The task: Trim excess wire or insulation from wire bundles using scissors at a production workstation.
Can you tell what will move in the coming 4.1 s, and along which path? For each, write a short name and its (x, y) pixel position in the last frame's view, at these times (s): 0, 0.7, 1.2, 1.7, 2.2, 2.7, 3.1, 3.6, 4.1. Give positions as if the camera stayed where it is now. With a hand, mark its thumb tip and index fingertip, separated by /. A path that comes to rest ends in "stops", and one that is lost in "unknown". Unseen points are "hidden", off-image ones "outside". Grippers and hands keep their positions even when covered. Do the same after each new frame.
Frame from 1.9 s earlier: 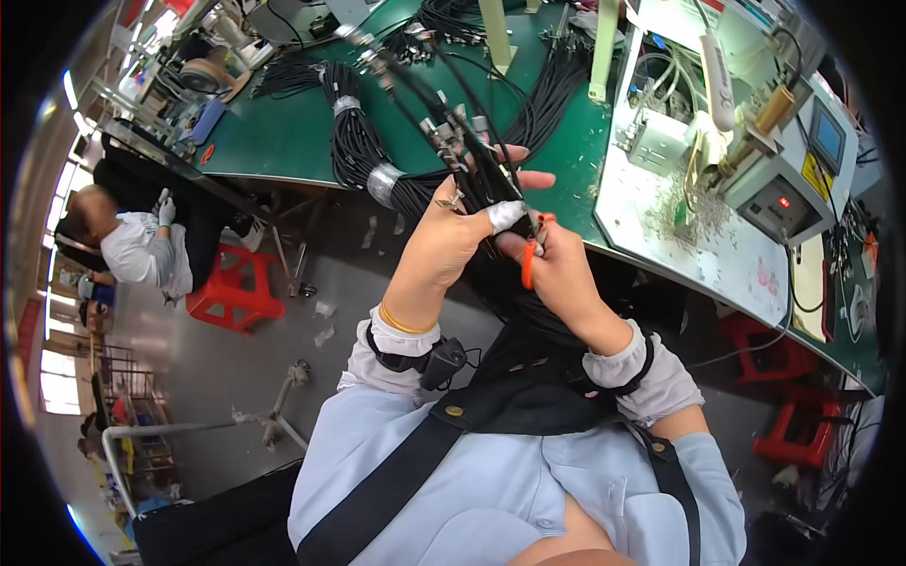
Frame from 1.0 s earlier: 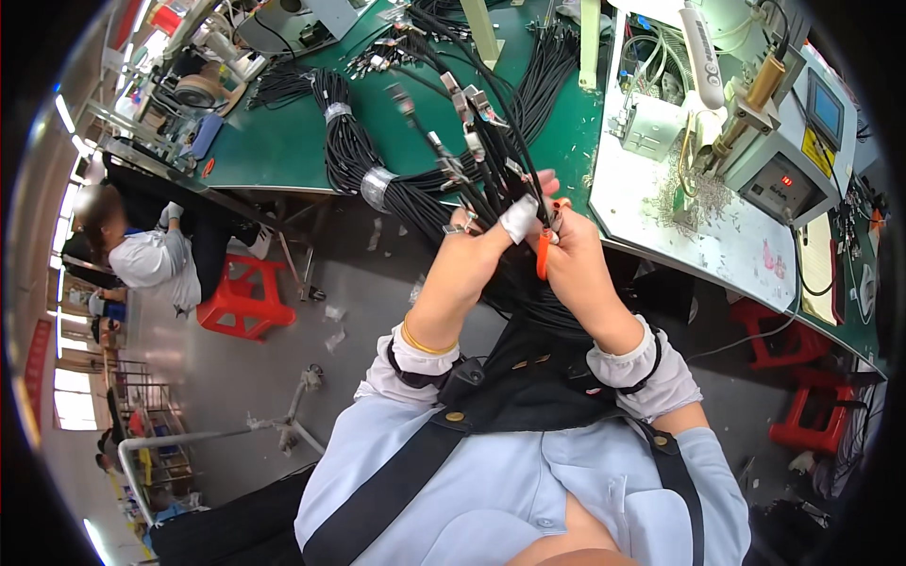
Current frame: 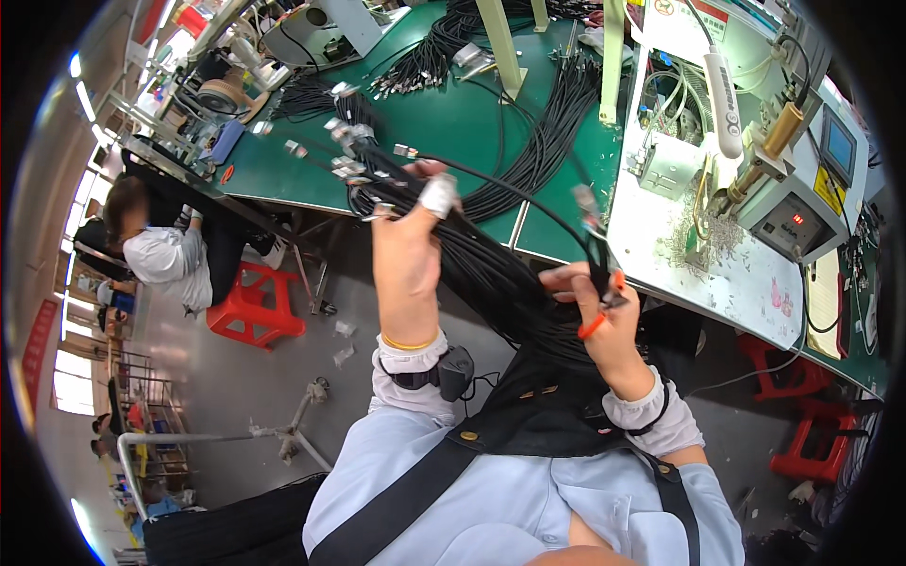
orange-handled scissors: (604, 306) (578, 317) (567, 303) (571, 300) (611, 305) (638, 312) (626, 330) (653, 310) (793, 318)
bunch of black cables with metal connectors: (425, 205) (439, 193) (444, 183) (428, 208) (449, 210) (529, 239) (518, 222) (580, 262) (631, 294)
left hand: (445, 184)/(430, 156) (466, 168)/(485, 154) (460, 182)/(478, 135) (446, 196)/(458, 151) (454, 199)/(486, 182) (574, 275)/(584, 260) (556, 239)/(571, 220) (612, 282)/(623, 258) (645, 322)/(655, 315)
right hand: (567, 279)/(558, 275) (563, 309)/(546, 272) (564, 302)/(544, 258) (551, 286)/(545, 267) (583, 281)/(562, 279) (618, 285)/(606, 280) (630, 325)/(625, 308) (612, 298)/(627, 300) (752, 276)/(770, 187)

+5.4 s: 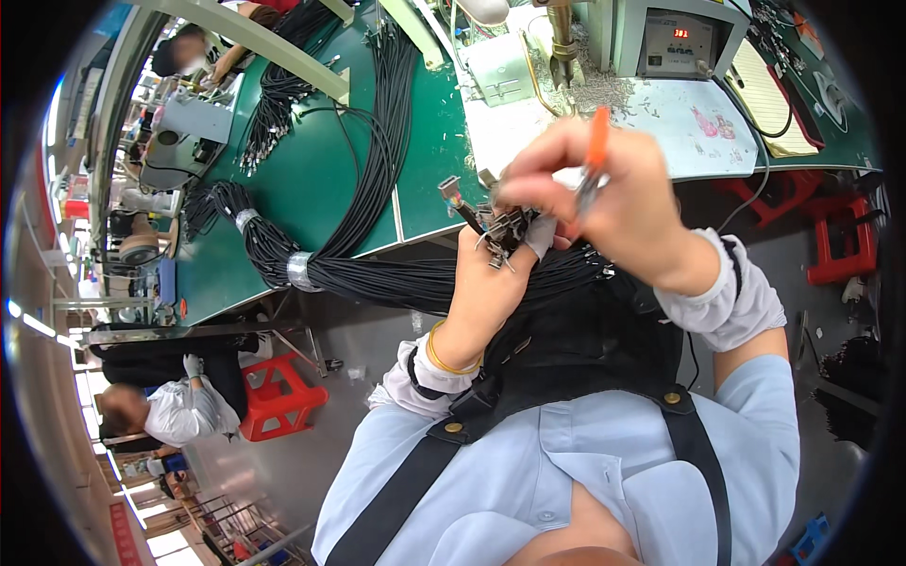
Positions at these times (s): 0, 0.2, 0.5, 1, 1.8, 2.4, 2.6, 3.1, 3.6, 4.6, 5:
orange-handled scissors: (593, 167) (574, 203) (607, 201) (619, 175) (589, 234) (598, 232) (607, 210) (580, 238) (632, 179) (593, 117) (616, 143)
bunch of black cables with metal connectors: (507, 231) (481, 217) (512, 205) (490, 206) (498, 193) (501, 209) (497, 205) (489, 191) (516, 144) (514, 121) (489, 140)
left hand: (540, 218)/(541, 199) (536, 218)/(532, 192) (548, 214)/(540, 184) (530, 224)/(534, 197) (527, 207)/(541, 198) (552, 217)/(543, 197) (545, 220)/(535, 203) (542, 208)/(536, 192) (544, 139)/(549, 137) (540, 124)/(542, 127) (527, 138)/(527, 137)
right hand: (522, 195)/(530, 182) (523, 198)/(522, 181) (499, 252)/(465, 191) (528, 202)/(509, 153) (566, 199)/(563, 181) (570, 207)/(574, 199) (571, 201)/(572, 198) (555, 246)/(583, 231) (604, 163)/(604, 179) (576, 116)/(575, 127) (589, 132)/(587, 140)

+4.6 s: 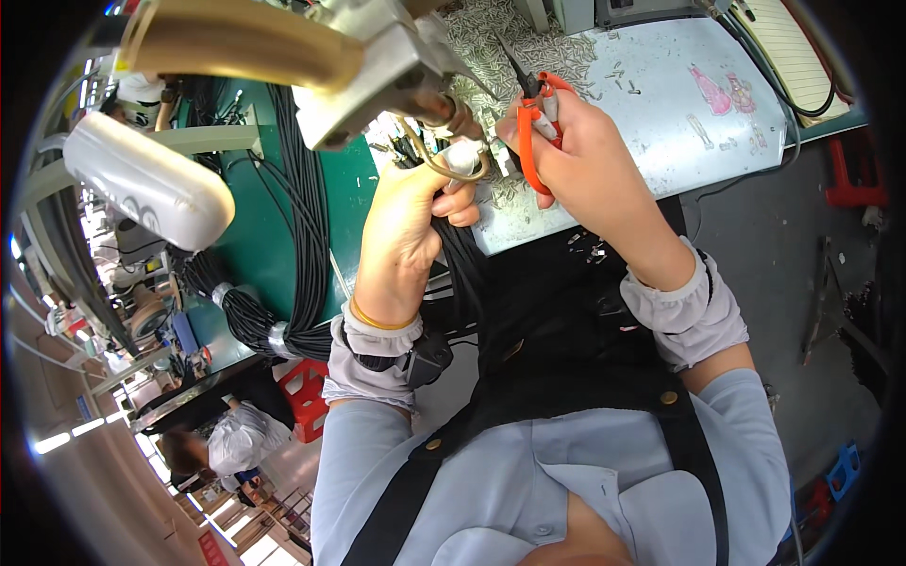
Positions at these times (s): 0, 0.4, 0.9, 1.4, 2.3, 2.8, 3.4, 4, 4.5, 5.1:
orange-handled scissors: (534, 116) (570, 166) (549, 310) (589, 298) (588, 275) (598, 270) (589, 237) (532, 115) (538, 120) (559, 235)
bunch of black cables with metal connectors: (420, 158) (396, 196) (421, 261) (417, 263) (427, 270) (427, 276) (417, 193) (416, 159) (411, 160) (432, 268)
left hand: (459, 149)/(461, 154) (442, 181)/(448, 168) (475, 277)/(475, 241) (473, 279)/(477, 250) (506, 275)/(493, 250) (500, 276)/(488, 249) (470, 201)/(468, 182) (464, 153)/(465, 142) (463, 157)/(469, 146) (499, 273)/(502, 246)
right hand: (506, 126)/(512, 135) (524, 161)/(527, 164) (512, 237)/(508, 219) (523, 264)/(515, 252) (538, 257)/(546, 248) (537, 251)/(548, 253) (551, 238)/(576, 247) (506, 126)/(511, 134) (515, 130)/(515, 135) (507, 229)/(513, 235)

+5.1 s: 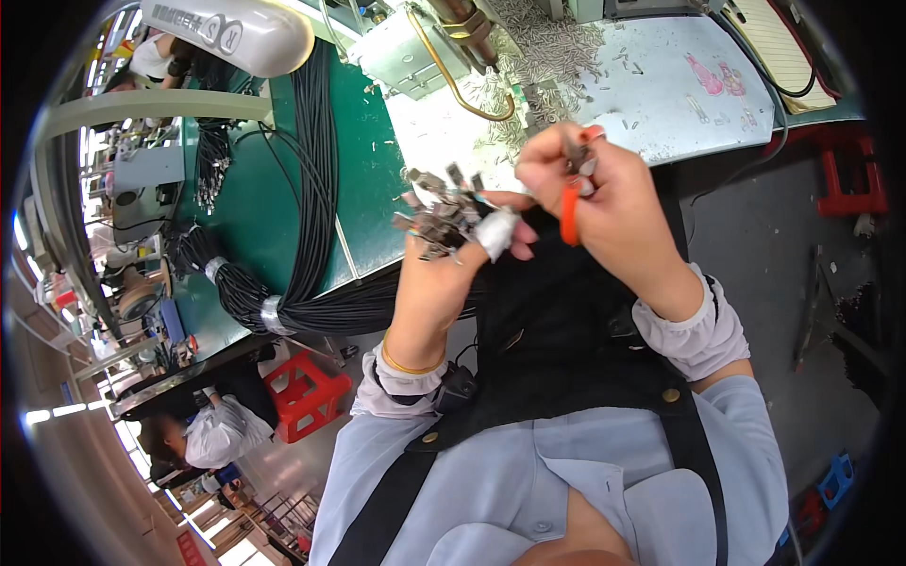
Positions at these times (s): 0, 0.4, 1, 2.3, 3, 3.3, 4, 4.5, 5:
orange-handled scissors: (576, 184) (573, 184) (559, 233) (596, 201) (540, 82) (543, 84) (597, 159) (591, 268) (607, 222)
bunch of black cables with metal connectors: (447, 219) (447, 242) (439, 200) (439, 143) (440, 118) (436, 115) (437, 204) (437, 208) (442, 221)
left hand: (515, 225)/(517, 202) (509, 213)/(500, 201) (497, 212)/(495, 196) (494, 148)/(495, 143) (482, 112)/(476, 105) (483, 113)/(479, 106) (516, 209)/(522, 193) (510, 203)/(502, 191) (513, 218)/(504, 198)
right hand: (527, 176)/(532, 184) (526, 171)/(547, 222) (532, 205)/(535, 191) (557, 195)/(574, 219) (521, 90)/(518, 99) (521, 92)/(522, 99) (547, 167)/(542, 165) (554, 203)/(547, 187) (548, 218)/(541, 180)

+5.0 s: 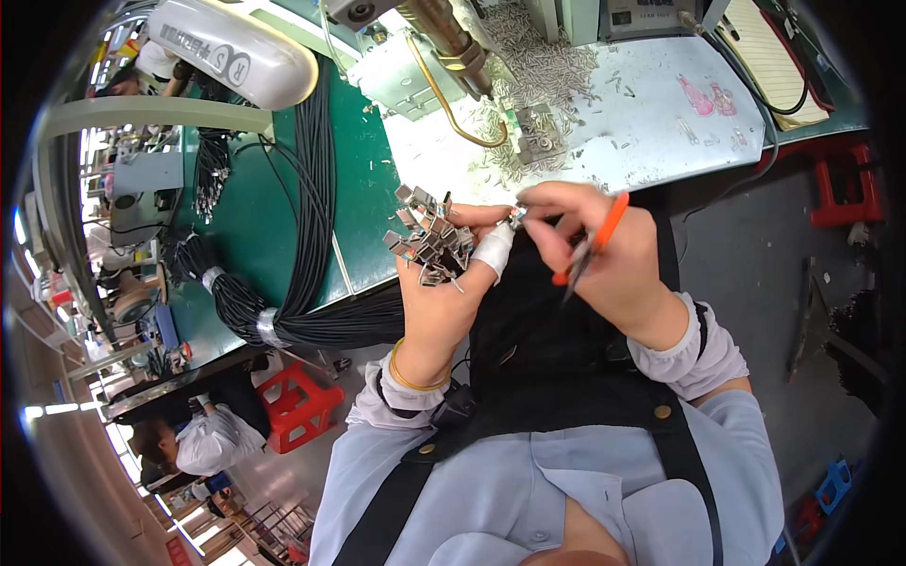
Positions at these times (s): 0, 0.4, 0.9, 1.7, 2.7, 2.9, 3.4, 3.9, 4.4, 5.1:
orange-handled scissors: (595, 243) (597, 267) (601, 267) (567, 258) (541, 113) (533, 112) (539, 110) (617, 179) (573, 199) (567, 293)
bunch of black cables with metal connectors: (435, 241) (439, 254) (443, 255) (433, 241) (433, 138) (432, 137) (432, 136) (418, 228) (458, 266) (432, 250)
left hand: (504, 239)/(495, 220) (508, 242)/(501, 225) (511, 247)/(504, 225) (505, 246)/(493, 219) (476, 133)/(475, 125) (475, 136)/(472, 131) (482, 137)/(478, 128) (491, 220)/(497, 197) (510, 260)/(506, 231) (493, 263)/(498, 235)
right hand: (537, 239)/(531, 202) (540, 238)/(528, 207) (542, 233)/(537, 212) (529, 271)/(561, 254) (524, 119)/(527, 128) (524, 121)/(522, 126) (523, 121)/(522, 127) (564, 164)/(571, 159) (524, 207)/(524, 205) (541, 242)/(522, 231)

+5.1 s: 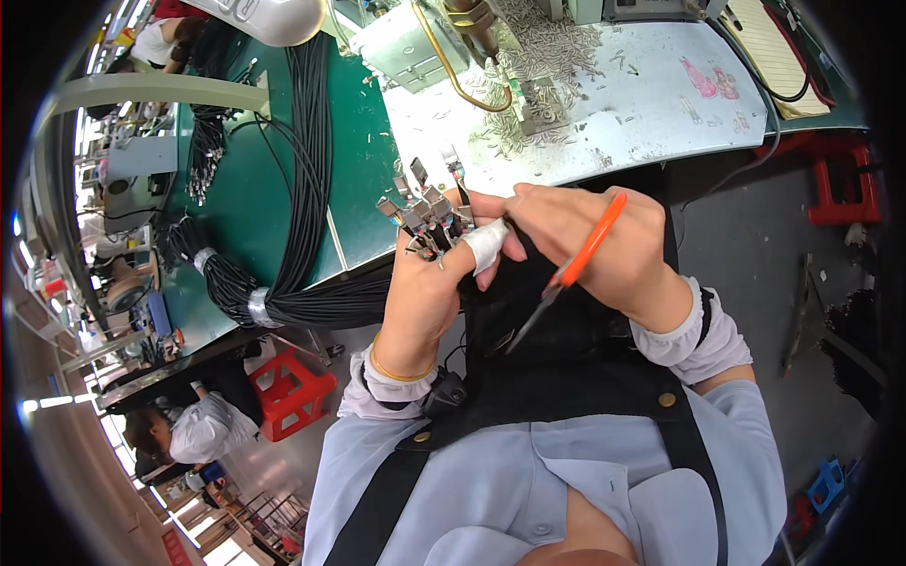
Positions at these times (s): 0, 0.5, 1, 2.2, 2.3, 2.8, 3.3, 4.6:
orange-handled scissors: (572, 266) (585, 223) (556, 242) (543, 93) (543, 90) (596, 147) (559, 250) (558, 236)
bunch of black cables with metal connectors: (432, 219) (450, 222) (424, 220) (442, 114) (440, 112) (421, 166) (437, 205) (429, 212)
left hand: (495, 234)/(500, 206) (519, 224)/(508, 202) (497, 224)/(489, 206) (482, 107)/(477, 99) (481, 107)/(477, 99) (482, 166)/(489, 151) (497, 213)/(497, 184) (508, 209)/(498, 187)
right hand: (544, 214)/(526, 200) (539, 202)/(539, 200) (532, 246)/(562, 242) (522, 97)/(524, 102) (521, 97)/(524, 100) (548, 133)/(553, 144) (530, 178)/(528, 161) (533, 245)/(575, 241)

